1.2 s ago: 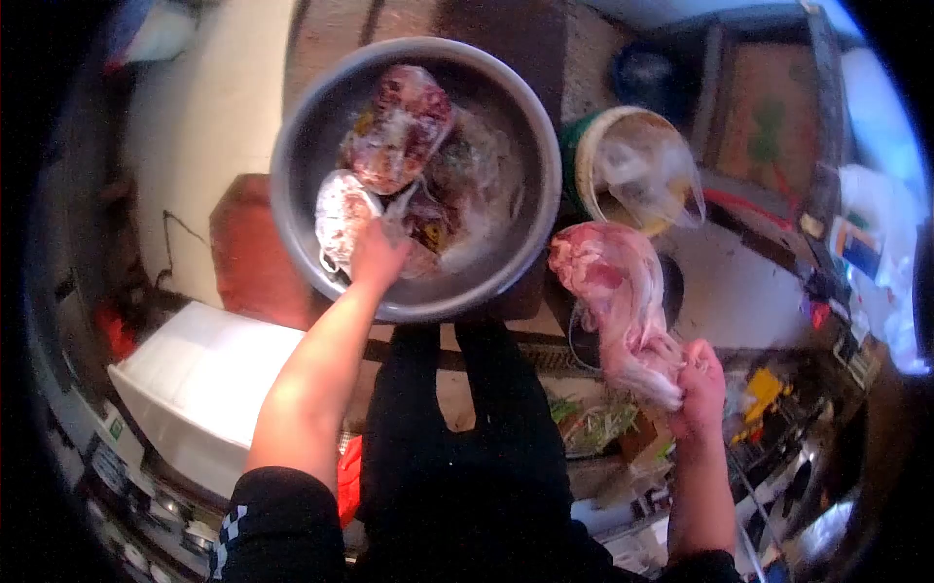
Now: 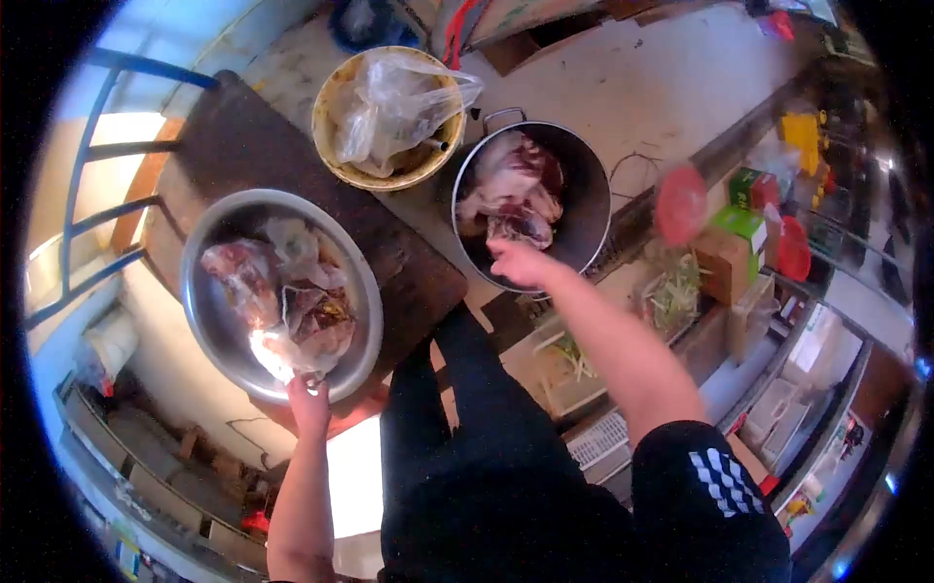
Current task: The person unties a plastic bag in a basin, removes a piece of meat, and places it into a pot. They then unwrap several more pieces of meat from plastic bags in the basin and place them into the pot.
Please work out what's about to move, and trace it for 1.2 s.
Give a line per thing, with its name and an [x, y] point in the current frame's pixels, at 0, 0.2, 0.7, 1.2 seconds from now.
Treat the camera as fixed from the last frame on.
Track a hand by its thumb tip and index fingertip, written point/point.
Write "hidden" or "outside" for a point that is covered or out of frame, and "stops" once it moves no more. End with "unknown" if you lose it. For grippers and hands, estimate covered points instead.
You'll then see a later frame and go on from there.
large pink raw meat piece: [514, 192] [507, 199] [496, 199] [513, 211]
left hand: [322, 384]/[310, 377] [336, 385]/[324, 376] [335, 383]/[326, 378] [327, 356]/[321, 351]
right hand: [494, 265]/[486, 249] [494, 283]/[488, 259] [476, 206]/[483, 163] [497, 177]/[502, 153]

